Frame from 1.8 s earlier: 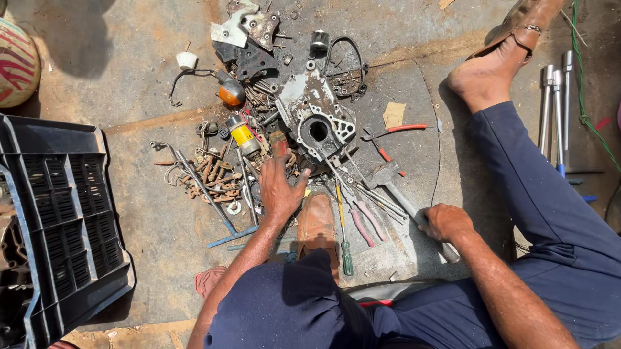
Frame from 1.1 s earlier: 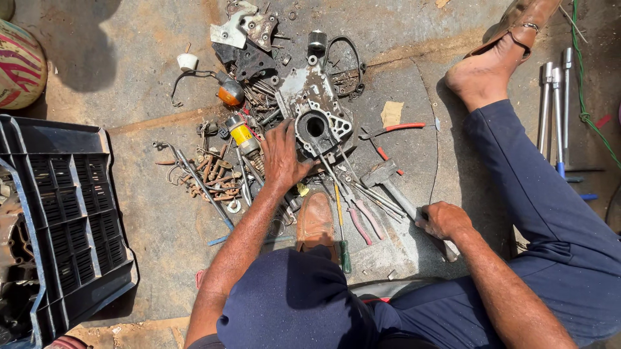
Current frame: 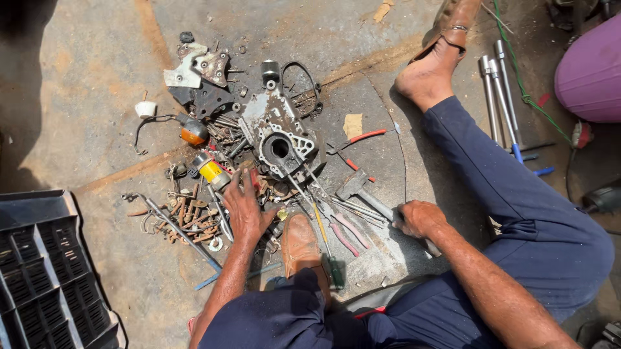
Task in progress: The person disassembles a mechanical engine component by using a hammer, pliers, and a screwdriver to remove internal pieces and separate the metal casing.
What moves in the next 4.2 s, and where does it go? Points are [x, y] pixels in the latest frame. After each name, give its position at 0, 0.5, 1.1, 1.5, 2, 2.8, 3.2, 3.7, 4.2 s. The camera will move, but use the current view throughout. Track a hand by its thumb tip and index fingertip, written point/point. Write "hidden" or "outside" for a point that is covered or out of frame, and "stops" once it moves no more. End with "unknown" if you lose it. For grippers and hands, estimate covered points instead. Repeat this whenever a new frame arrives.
left hand: [281, 209]/[243, 171] [286, 233]/[262, 207] [266, 215]/[255, 194] [276, 236]/[263, 215] [292, 252]/[281, 234] [293, 233]/[288, 223] [269, 228]/[266, 221] [260, 222]/[259, 217] [256, 231]/[244, 230]
right hand: [394, 227]/[401, 219] [404, 200]/[410, 181] [407, 157]/[403, 150] [383, 156]/[382, 156] [388, 168]/[388, 162] [359, 254]/[358, 227] [367, 240]/[387, 231] [373, 237]/[380, 226] [386, 243]/[392, 233]

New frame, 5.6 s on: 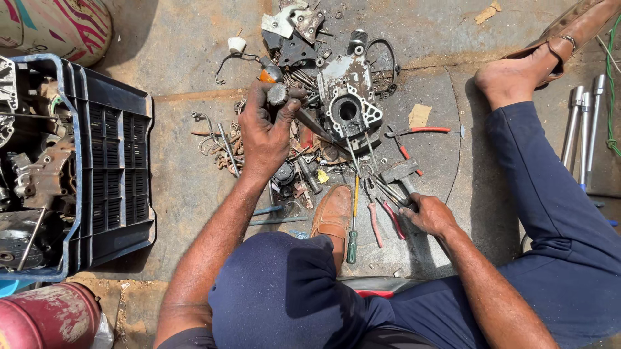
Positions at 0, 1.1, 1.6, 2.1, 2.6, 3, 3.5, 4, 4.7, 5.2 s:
steel-handled sledge hammer: [415, 199] [418, 200] [417, 205] [410, 201] [454, 183] [472, 135] [593, 231] [413, 168] [409, 199] [422, 218]
grey metal engine casing: [347, 95] [347, 95] [347, 95] [347, 95] [347, 95] [347, 95] [347, 95] [347, 95] [347, 103] [348, 108]
long steel chisel bar: [296, 114] [346, 120] [361, 116] [365, 92] [387, 109] [405, 110] [411, 111] [374, 117] [300, 110] [315, 131]
left hand: [296, 99]/[286, 95] [366, 123]/[356, 100] [380, 114]/[371, 100] [385, 98]/[370, 104] [405, 105]/[396, 109] [414, 107]/[413, 102] [417, 107]/[415, 104] [392, 104]/[385, 112] [311, 95]/[305, 103] [326, 130]/[323, 138]
right hand: [401, 212]/[410, 203] [409, 209]/[421, 199] [408, 212]/[416, 203] [401, 193]/[397, 195] [465, 197]/[465, 184] [513, 150]/[500, 156] outside/[596, 163] [446, 156]/[441, 170] [435, 185]/[424, 198] [429, 200]/[421, 213]

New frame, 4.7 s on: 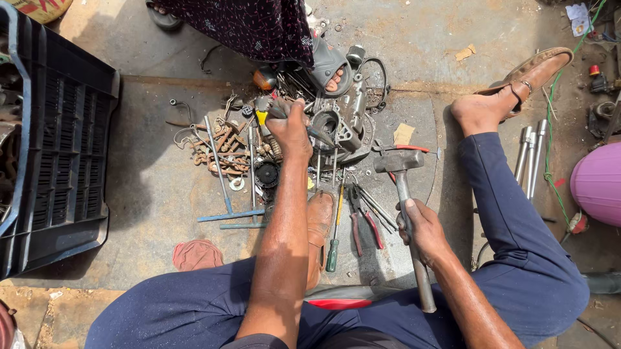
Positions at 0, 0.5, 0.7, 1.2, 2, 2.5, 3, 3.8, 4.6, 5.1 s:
steel-handled sledge hammer: [408, 213] [399, 233] [393, 234] [386, 238] [381, 237] [379, 237] [376, 234] [373, 231] [372, 227] [371, 226]
grey metal engine casing: [338, 114] [330, 119] [327, 119] [321, 117] [326, 105] [332, 105] [329, 107] [329, 112] [330, 109] [339, 108]
long steel chisel bar: [286, 114] [293, 136] [290, 135] [284, 145] [310, 141] [320, 140] [346, 149] [297, 153] [296, 165] [286, 56]
left hand: [299, 101]/[292, 108] [305, 137]/[300, 144] [302, 135]/[293, 140] [293, 128]/[290, 138] [330, 144]/[306, 148] [346, 129]/[307, 101] [366, 148]/[380, 134] [326, 175]/[338, 160] [323, 172]/[334, 156] [308, 37]/[291, 45]
right hand: [408, 201]/[397, 212] [396, 213]/[388, 225] [391, 214]/[385, 226] [383, 216]/[377, 228] [378, 215]/[374, 225] [379, 213]/[375, 223] [375, 211]/[370, 221] [373, 208]/[369, 216] [370, 206]/[367, 213] [369, 205]/[366, 210]

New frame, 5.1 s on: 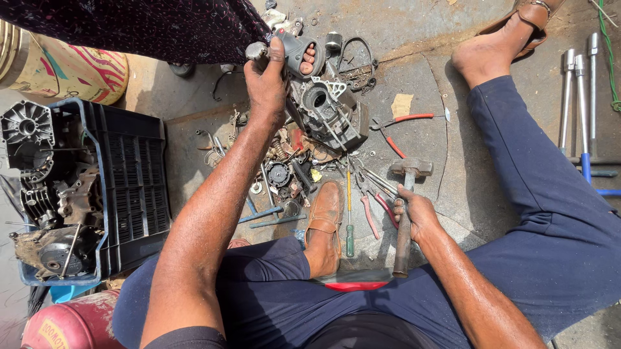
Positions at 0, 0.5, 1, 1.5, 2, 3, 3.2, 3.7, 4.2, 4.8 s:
steel-handled sledge hammer: [407, 208] [412, 213] [429, 213] [465, 162] [448, 111] [567, 148] [465, 113] [613, 140] outside [535, 133]
long steel chisel bar: [267, 68] [299, 75] [306, 76] [344, 83] [359, 87] [383, 95] [368, 99] [368, 99] [383, 103] [376, 118]
left hand: [276, 45]/[273, 56] [316, 58]/[308, 62] [324, 58]/[329, 80] [369, 62]/[366, 70] [383, 74]/[376, 82] [404, 85]/[392, 86] [396, 81]/[383, 86] [389, 83]/[380, 90] [403, 87]/[391, 96] [399, 107]/[388, 108]
right hand: [400, 186]/[398, 193] [404, 192]/[403, 198] [421, 195]/[421, 201] [465, 169]/[459, 178] [455, 123]/[466, 123] [555, 99]/[549, 110] [470, 124]/[486, 124] [410, 28]/[423, 37] [389, 20]/[404, 31] [535, 146]/[525, 173]

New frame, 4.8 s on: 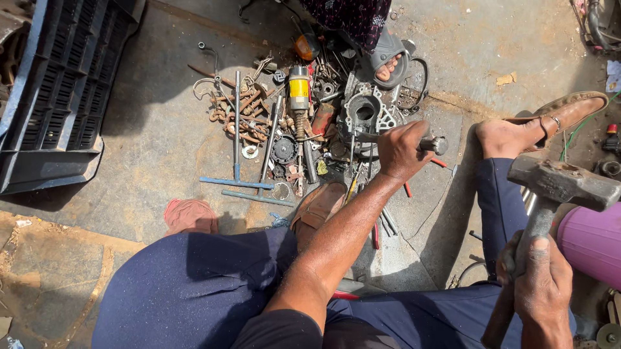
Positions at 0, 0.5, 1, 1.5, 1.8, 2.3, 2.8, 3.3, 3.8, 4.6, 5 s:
steel-handled sledge hammer: [539, 223] [498, 235] [483, 236] [464, 212] [428, 200] [519, 258] [451, 210] [396, 229] [381, 242] [374, 244] [368, 243]
long steel chisel bar: [412, 142] [406, 143] [409, 150] [397, 148] [388, 146] [391, 148] [381, 100] [271, 139] [279, 203] stops
left hand: [425, 140]/[420, 137] [425, 142]/[411, 138] [430, 156]/[407, 146] [409, 147]/[398, 143] [400, 141]/[392, 139] [404, 146]/[390, 146] [389, 104]/[383, 106] [270, 146]/[261, 133] [261, 140]/[261, 133] [255, 126]/[254, 127] [329, 193]/[340, 173]
right hand: [538, 234]/[509, 246] [502, 247]/[475, 254] [488, 247]/[462, 252] [464, 225]/[441, 228] [427, 213]/[416, 223] [493, 246]/[489, 225] [461, 210]/[437, 219] [388, 215]/[390, 223] [372, 227]/[373, 236] [365, 235]/[369, 239] [379, 202]/[362, 201]

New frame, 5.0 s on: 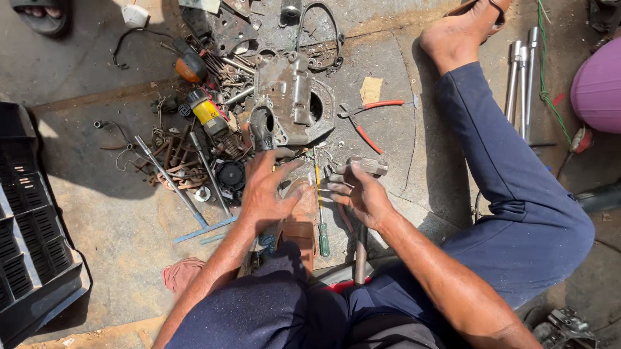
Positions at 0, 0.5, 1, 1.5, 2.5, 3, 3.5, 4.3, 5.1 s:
grey metal engine casing: [283, 99] [283, 99] [283, 99] [283, 99] [291, 79] [300, 85] stops
long steel chisel bar: [256, 222] [256, 222] [256, 222] [256, 222] [256, 222] [256, 222] [252, 217] [246, 211] [311, 111]
left hand: [296, 190]/[295, 167] [238, 169]/[233, 165] [239, 167]/[237, 167] [266, 170]/[271, 171] [319, 164]/[315, 143] [326, 165]/[322, 151] [268, 170]/[264, 161] [253, 206]/[244, 205] [290, 123]/[304, 85]
right hand: [356, 167]/[340, 174] outside/[617, 252] [559, 300]/[574, 296] [548, 197]/[567, 185] [326, 138]/[329, 142] [334, 144]/[339, 144] [368, 164]/[373, 167] [373, 185]/[386, 183] [370, 184]/[381, 181]

